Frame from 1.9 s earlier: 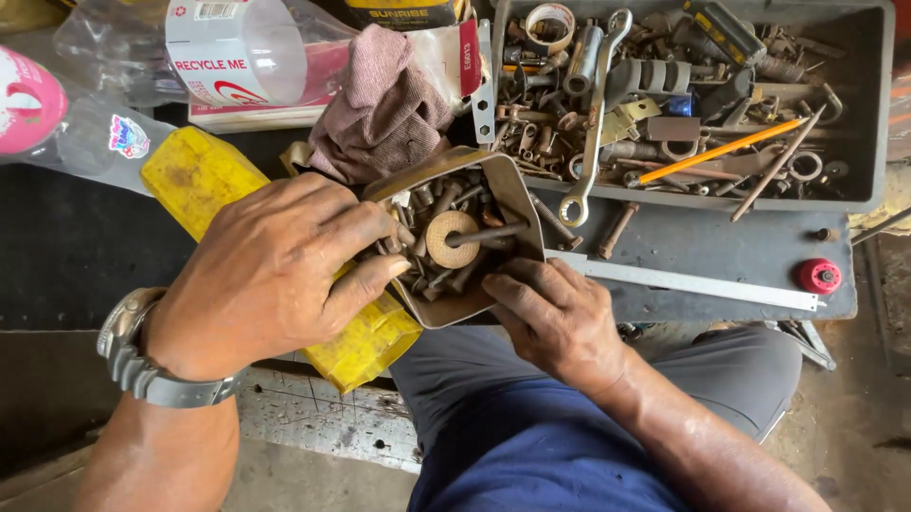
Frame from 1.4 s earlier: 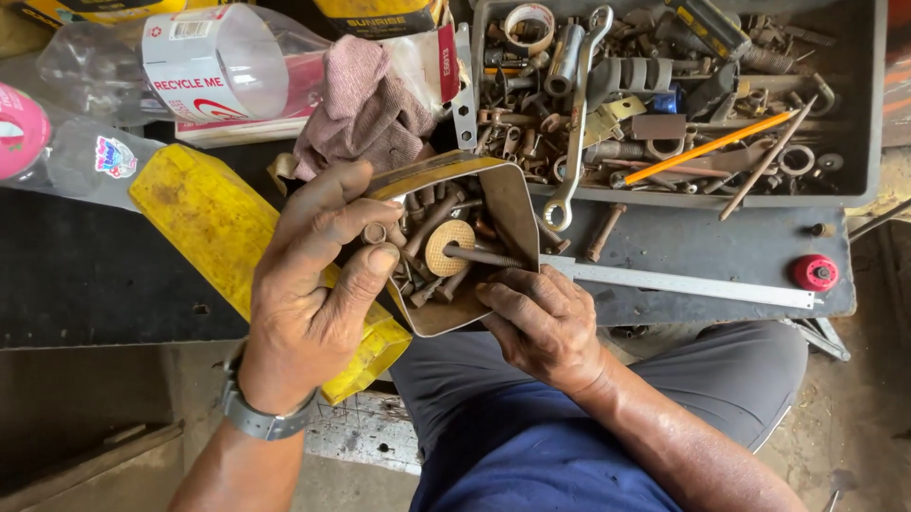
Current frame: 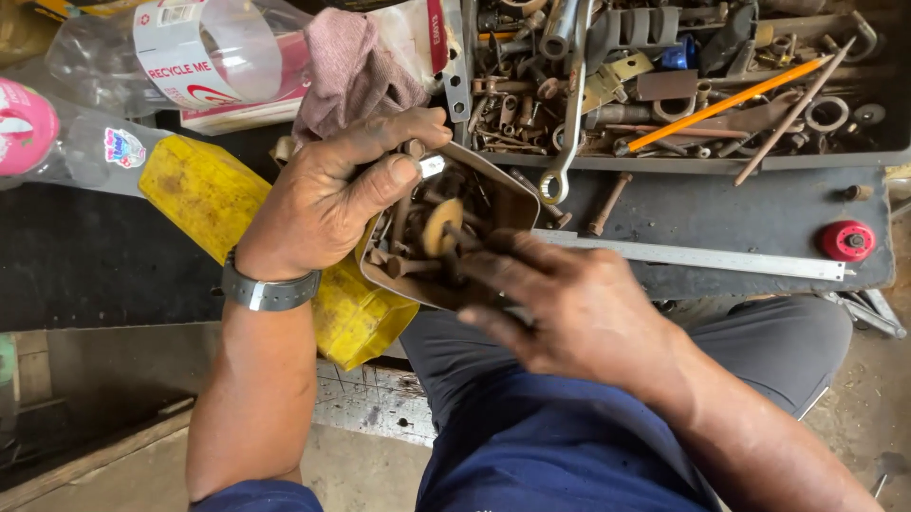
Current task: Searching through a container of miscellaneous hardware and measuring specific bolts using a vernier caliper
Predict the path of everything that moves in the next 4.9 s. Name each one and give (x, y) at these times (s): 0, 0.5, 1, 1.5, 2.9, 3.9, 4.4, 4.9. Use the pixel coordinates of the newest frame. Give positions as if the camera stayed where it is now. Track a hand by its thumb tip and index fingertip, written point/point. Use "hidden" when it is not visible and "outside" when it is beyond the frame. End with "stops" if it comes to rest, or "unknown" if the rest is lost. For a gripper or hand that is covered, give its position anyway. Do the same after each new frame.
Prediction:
square yellow tin of bolts: (448, 228) (451, 232) (447, 220) (444, 234) (451, 240) (446, 245) (454, 247) (461, 240)
small rusty round-headed bolt: (414, 146) (422, 154) (419, 155) (421, 153) (426, 150) (443, 155) stops
tan abrasive disc on a shank: (444, 228) (470, 210) (462, 218) stops
left hand: (406, 167)/(440, 129) (414, 178)/(447, 135) (412, 175)/(446, 136) (414, 173)/(447, 133) (418, 171)/(454, 132) (434, 174)/(467, 135) stops
right hand: (464, 314)/(468, 258) (501, 275)/(499, 251) (432, 260)/(401, 255) (465, 260)/(468, 250) (497, 263)/(489, 238) (454, 230)/(445, 239) (434, 244)/(429, 238) (518, 262)/(539, 198)

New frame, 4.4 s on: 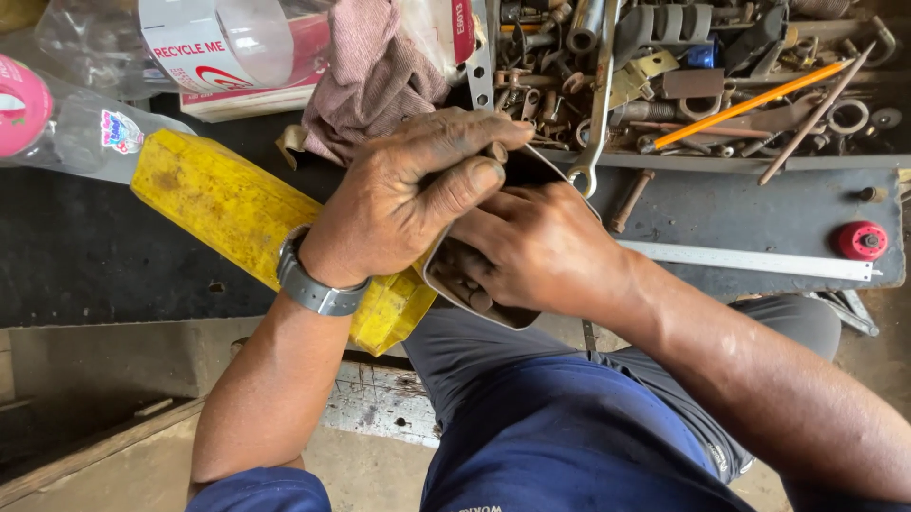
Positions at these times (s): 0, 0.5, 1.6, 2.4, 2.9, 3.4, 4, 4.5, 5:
square yellow tin of bolts: (498, 242) (504, 234) (510, 239) (509, 228) (513, 231) (496, 228) (455, 194) stops
small rusty round-headed bolt: (498, 149) (498, 145) (495, 166) (480, 164) (487, 167) (444, 142) hidden hidden hidden
rusty flange-head bolt: hidden hidden hidden hidden hidden (582, 235) (598, 269) (554, 273) (496, 252)
left hand: (491, 170)/(524, 132) (493, 165)/(524, 125) (488, 189)/(521, 146) (477, 186)/(507, 149) (483, 186)/(510, 149) (449, 164)/(457, 119) (565, 281)/(583, 233) (550, 289)/(548, 265) (498, 261)/(501, 245)
right hand: (465, 239)/(461, 232) (561, 258)/(582, 193) (544, 298)/(549, 282) (466, 228)/(472, 232) (459, 232)/(468, 227) (611, 243)/(600, 238) (625, 271)/(605, 269) (656, 261)/(653, 248) (667, 221)/(670, 200)

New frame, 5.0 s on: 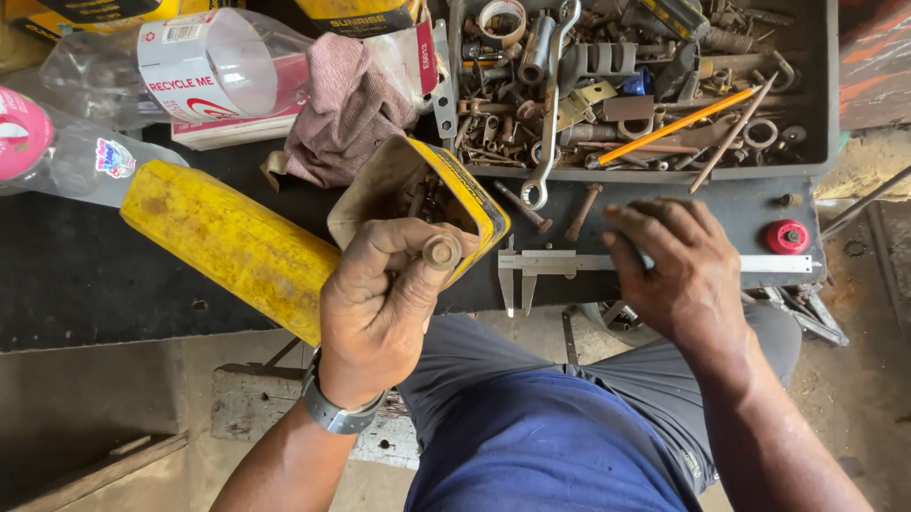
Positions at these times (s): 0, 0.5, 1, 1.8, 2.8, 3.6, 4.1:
square yellow tin of bolts: (419, 206) (419, 206) (419, 206) (419, 206) (419, 206) (411, 231) (437, 237)
silver offset ring wrench: (551, 102) (547, 108) (598, 149) (575, 330) (574, 147) (560, 99) (560, 99)
rusty flange-head bolt: (441, 252) (456, 273) (456, 251) (463, 279) (330, 257) (386, 249) hidden
left hand: (444, 259)/(446, 246) (448, 277)/(452, 254) (441, 264)/(453, 243) (442, 283)/(459, 264) (315, 269)/(320, 250) (372, 257)/(377, 242) (407, 236)/(396, 228)
right hand: (607, 231)/(606, 212) (568, 192)/(529, 179) (652, 242)/(652, 237) (589, 364)/(571, 304) (600, 194)/(599, 153) (445, 302)/(436, 257) (466, 307)/(484, 270)

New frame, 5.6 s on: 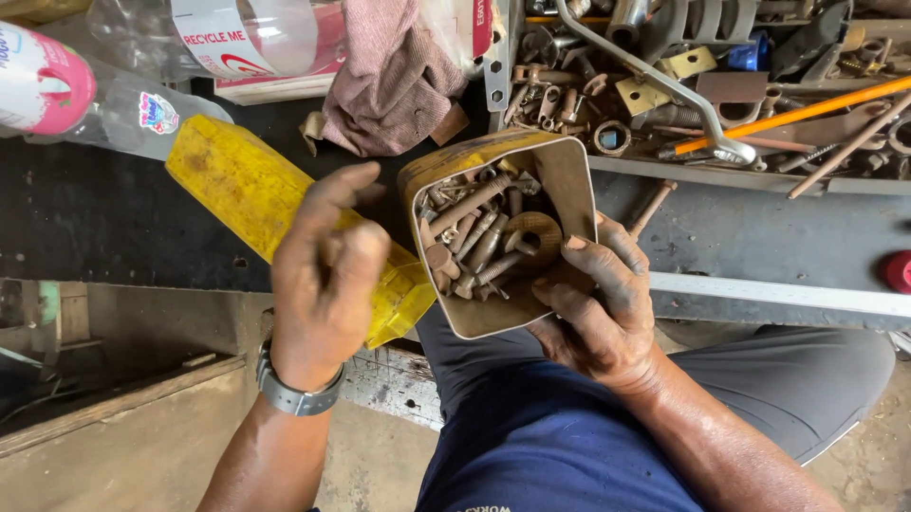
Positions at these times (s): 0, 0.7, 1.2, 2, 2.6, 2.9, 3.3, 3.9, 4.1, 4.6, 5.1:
square yellow tin of bolts: (498, 233) (500, 243) (470, 238) (438, 238) (449, 232) (464, 227) (473, 223) (474, 224) (483, 227) (497, 230) (511, 236)
left hand: (371, 238)/(378, 178) (444, 294)/(375, 164) (457, 291)/(371, 169) (452, 288)/(372, 176) (456, 275)/(379, 168) (458, 274)/(383, 168) (461, 272)/(386, 165) (461, 276)/(387, 166) (458, 276)/(391, 168) (426, 261)/(400, 164) (456, 303)/(414, 174)
right hand: (527, 319)/(549, 289) (526, 323)/(549, 293) (520, 296)/(516, 268) (503, 202)/(513, 190) (502, 198)/(492, 177) (556, 203)/(545, 191) (561, 216)/(551, 201) (568, 213)/(560, 198) (560, 242)/(558, 223) (534, 314)/(525, 303) (516, 342)/(524, 322)

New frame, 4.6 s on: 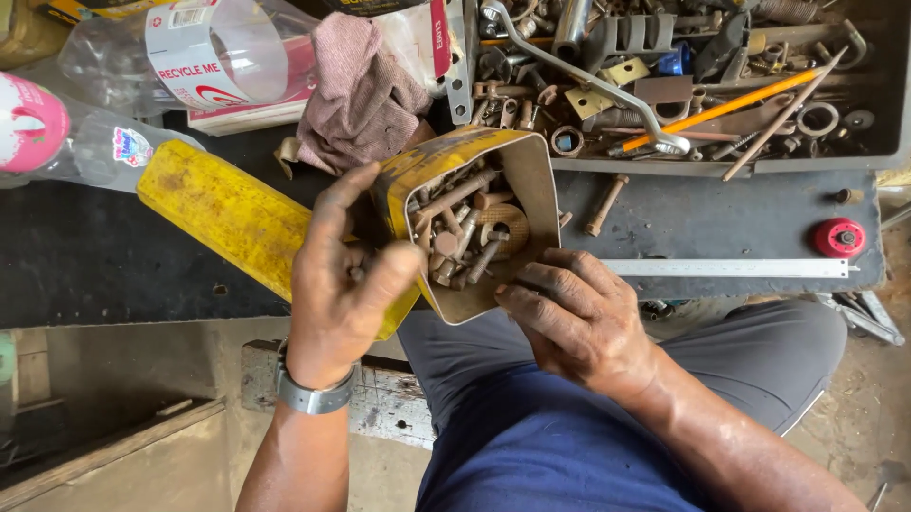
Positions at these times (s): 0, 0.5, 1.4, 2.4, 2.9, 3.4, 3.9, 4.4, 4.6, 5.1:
square yellow tin of bolts: (470, 222) (482, 228) (473, 229) (479, 227) (484, 227) (486, 224) (480, 219) (486, 220) (486, 218) (492, 226)
rusty twist drill bit: hidden hidden hidden (475, 295) (465, 289) (536, 216) (519, 234) (502, 252) (488, 255) (488, 255)
left hand: (406, 254)/(376, 170) (437, 293)/(389, 178) (443, 302)/(385, 188) (438, 295)/(388, 182) (435, 291)/(388, 179) (431, 278)/(388, 167) (429, 270)/(388, 167) (427, 261)/(390, 162) (420, 250)/(391, 156) (426, 268)/(403, 170)
right hand: (511, 301)/(502, 292) (497, 329)/(503, 310) (545, 249)/(551, 235) (517, 320)/(518, 308) (507, 324)/(502, 309) (536, 268)/(549, 241) (454, 265)/(454, 251) (528, 297)/(519, 286) (512, 301)/(514, 293) (482, 313)/(495, 303)

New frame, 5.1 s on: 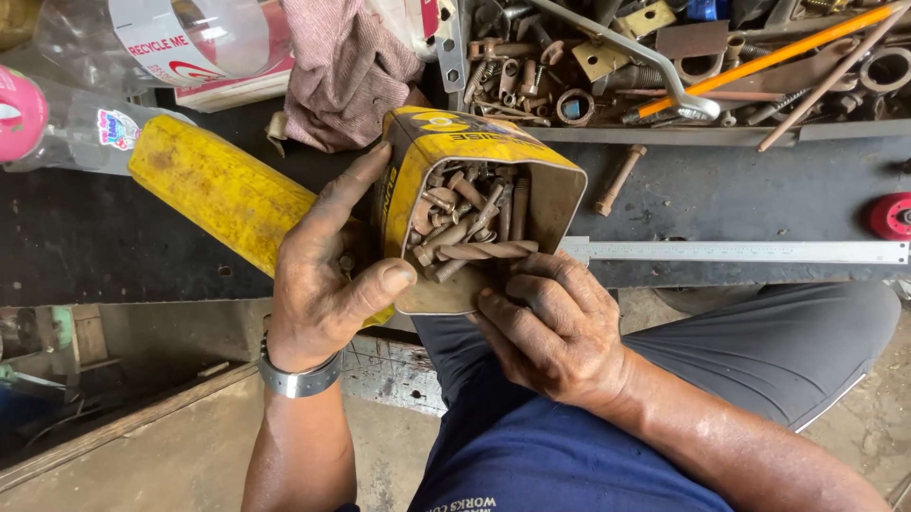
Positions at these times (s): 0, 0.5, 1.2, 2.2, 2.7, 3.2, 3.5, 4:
square yellow tin of bolts: (480, 213) (476, 210) (453, 219) (466, 217) (415, 209) (424, 202) (433, 217) (444, 210)
short dark bolt: hidden hidden (479, 250) (562, 277) (436, 244) (374, 258) (391, 252) (395, 245)
left hand: (401, 267)/(379, 152) (397, 261)/(377, 151) (393, 261)/(365, 154) (390, 254)/(371, 157) (364, 269)/(356, 217) (378, 261)/(373, 233) (391, 256)/(385, 232) (392, 248)/(390, 222)
right hand: (472, 308)/(485, 297) (412, 261)/(422, 252) (488, 265)/(485, 246) (574, 294)/(566, 256) (451, 260)/(450, 231) (381, 277)/(384, 261) (591, 98)/(591, 82) (590, 135)/(597, 120)

